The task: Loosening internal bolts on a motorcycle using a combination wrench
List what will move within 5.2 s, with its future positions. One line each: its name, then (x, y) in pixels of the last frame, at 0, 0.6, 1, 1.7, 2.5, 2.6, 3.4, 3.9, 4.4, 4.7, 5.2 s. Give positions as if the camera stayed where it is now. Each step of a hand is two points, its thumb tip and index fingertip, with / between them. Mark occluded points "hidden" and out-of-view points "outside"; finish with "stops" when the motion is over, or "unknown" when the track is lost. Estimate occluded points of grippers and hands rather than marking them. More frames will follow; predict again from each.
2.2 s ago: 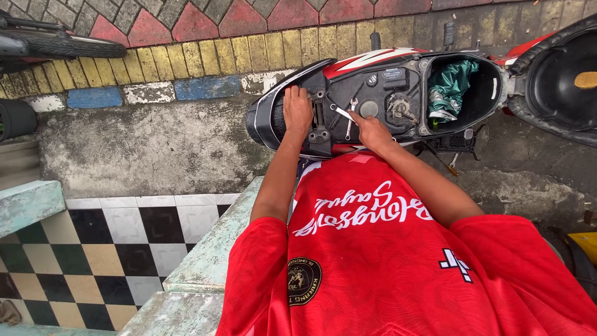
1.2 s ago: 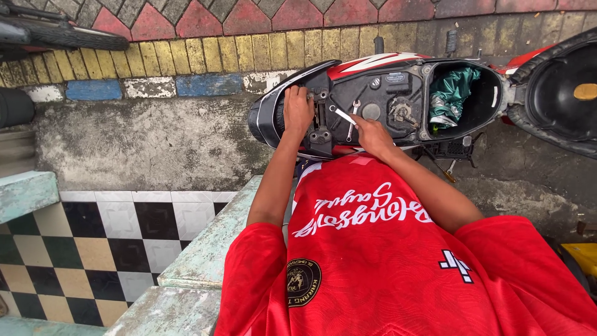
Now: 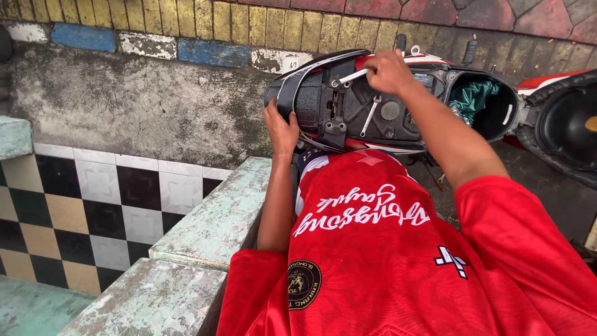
long silver offset ring wrench: (362, 73) (357, 68) (333, 79) (330, 79) stops
left hand: (292, 112)/(275, 99) (289, 121)/(281, 113) (292, 123)/(286, 117) (293, 125)/(287, 121) stops
right hand: (370, 72)/(365, 68) (347, 84)/(350, 79) (332, 87)/(340, 84) (334, 87)/(339, 83) (331, 90)/(335, 81) stops

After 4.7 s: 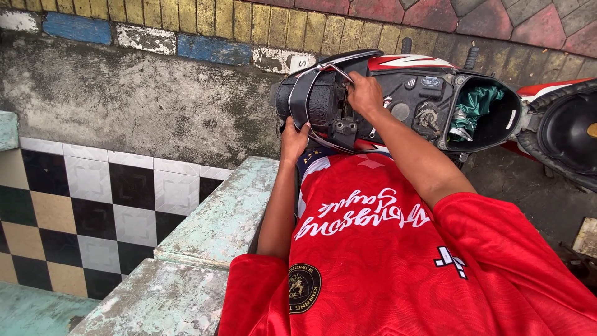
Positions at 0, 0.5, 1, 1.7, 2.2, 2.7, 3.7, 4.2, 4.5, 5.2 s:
long silver offset ring wrench: (346, 76) (346, 77) (349, 76) (347, 76) (347, 77) (348, 75) (443, 109) (438, 124) (445, 113) (446, 105)
black U-shaped motorcycle grab rail: (298, 97) (298, 98) (297, 97) (298, 98) (298, 99) (298, 98) (295, 99) (292, 95) (286, 98) (286, 98)
left hand: (307, 123)/(302, 122) (308, 123)/(302, 122) (307, 123)/(301, 123) (307, 123)/(302, 123) (307, 123)/(302, 122) (307, 122)/(302, 122) (309, 120)/(298, 115) (311, 122)/(283, 117) (315, 137)/(292, 130) (331, 152)/(307, 149)
right hand: (348, 87)/(349, 83) (349, 87)/(350, 80) (349, 88)/(352, 80) (346, 88)/(351, 79) (348, 88)/(347, 83) (348, 89)/(348, 79) (430, 109)/(427, 113) (424, 131)/(428, 129) (432, 122)/(436, 119) (437, 110)/(437, 110)

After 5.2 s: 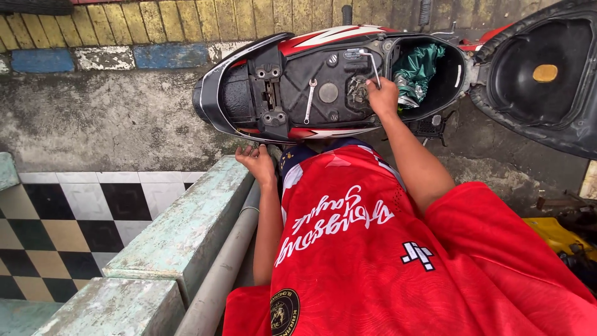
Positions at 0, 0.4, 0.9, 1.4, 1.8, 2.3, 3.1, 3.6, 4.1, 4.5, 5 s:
long silver offset ring wrench: (376, 74) (379, 94) (384, 124) (382, 135) (348, 124) (291, 126) (297, 120) (297, 122) stops
left hand: (262, 146)/(239, 147) (272, 121)/(262, 112) (281, 126)/(276, 114) (275, 145)/(270, 132) (274, 136)/(273, 127) (257, 144)/(229, 132) (258, 135)/(245, 135) (261, 135)/(248, 134) stops
right hand: (367, 81)/(368, 81) (375, 99)/(377, 101) (379, 127)/(381, 133) (376, 140)/(381, 144) (357, 127)/(351, 122) (300, 129)/(291, 125) (303, 122)/(300, 118) (305, 125)/(302, 121) (305, 127)/(302, 123) stops

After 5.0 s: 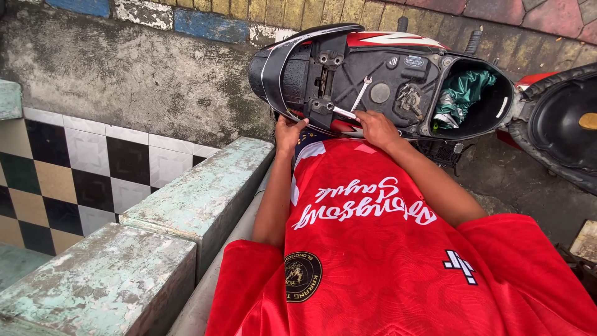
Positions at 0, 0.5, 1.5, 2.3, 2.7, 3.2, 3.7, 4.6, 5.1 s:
long silver offset ring wrench: (351, 115) (351, 115) (397, 120) (411, 153) (422, 173) (424, 149) (399, 92) (363, 88) (371, 91)
black U-shaped motorcycle grab rail: (271, 75) (273, 74) (285, 67) (302, 59) (344, 71) (348, 74) (356, 78) (362, 77) (362, 77)
left hand: (310, 120)/(300, 113) (303, 112)/(295, 110) (302, 79)/(296, 81) (301, 77)/(308, 68) (339, 84)/(348, 80) (345, 83)/(355, 81) (360, 87)/(361, 92) (342, 99)/(336, 89) (339, 98)/(339, 89)
right hand: (359, 119)/(352, 115) (358, 119)/(351, 114) (401, 126)/(398, 122) (414, 158)/(411, 155) (424, 177)/(422, 175) (418, 148)/(414, 154) (391, 96)/(390, 97) (364, 97)/(367, 99) (368, 98)/(376, 94)

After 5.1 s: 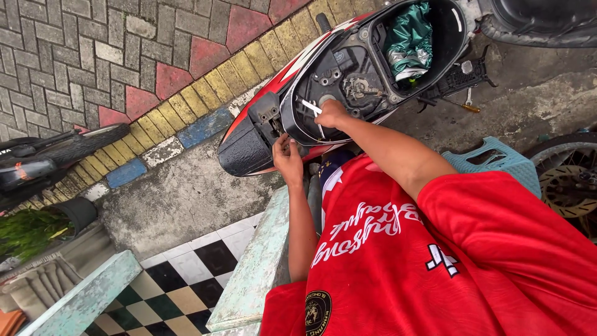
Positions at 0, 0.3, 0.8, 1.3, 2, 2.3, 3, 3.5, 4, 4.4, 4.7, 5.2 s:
long silver offset ring wrench: (315, 109) (315, 108) (320, 105) (331, 92) (321, 92) (325, 87) (335, 91) stops
small silver combination wrench: (319, 124) (319, 124) (319, 124) (308, 134) outside (583, 279) outside (322, 149) (342, 150) (358, 170) (385, 176) (451, 151)
left hand: (288, 141)/(283, 134) (308, 133)/(308, 128) (319, 122)/(318, 118) (300, 125)/(304, 121) outside (565, 301)/(575, 290) (568, 214)/(562, 200) (326, 154)/(335, 151) (343, 151)/(346, 140) (356, 174)/(361, 166) (344, 160)/(343, 160) (349, 136)/(346, 133)
right hand: (313, 120)/(322, 108) (313, 121)/(323, 108) (309, 119)/(324, 109) (336, 96)/(333, 93) (331, 101)/(326, 91) (337, 100)/(331, 91) (360, 96)/(350, 84) (356, 140)/(351, 131) (341, 164)/(347, 159) (362, 180)/(360, 176) (386, 178)/(380, 176) (452, 155)/(447, 150)

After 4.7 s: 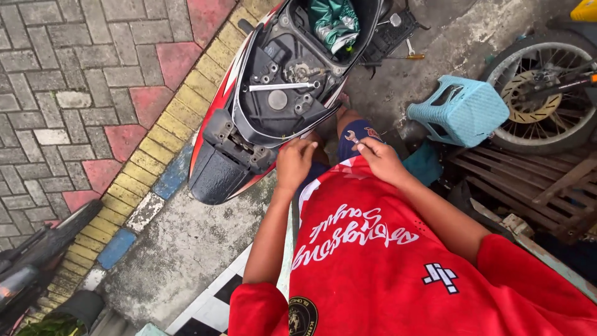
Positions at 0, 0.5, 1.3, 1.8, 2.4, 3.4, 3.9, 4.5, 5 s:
small silver combination wrench: (357, 144) (410, 96) (443, 68) (447, 61) (430, 36) (388, 41) (385, 47) (371, 66) (350, 78)
left hand: (314, 144)/(313, 145) (310, 120)/(306, 119) (348, 132)/(350, 127) (330, 131)/(332, 125) (341, 136)/(340, 132) (361, 99)/(364, 98) (364, 103)/(364, 102) (355, 94)/(339, 92) (355, 93)/(355, 88)
right hand: (359, 145)/(354, 146) (412, 100)/(406, 98) (449, 68)/(438, 66) (447, 59)/(447, 62) (430, 34)/(430, 35) (388, 37)/(387, 40) (385, 49)/(384, 48) (370, 63)/(367, 65) (354, 73)/(352, 72)

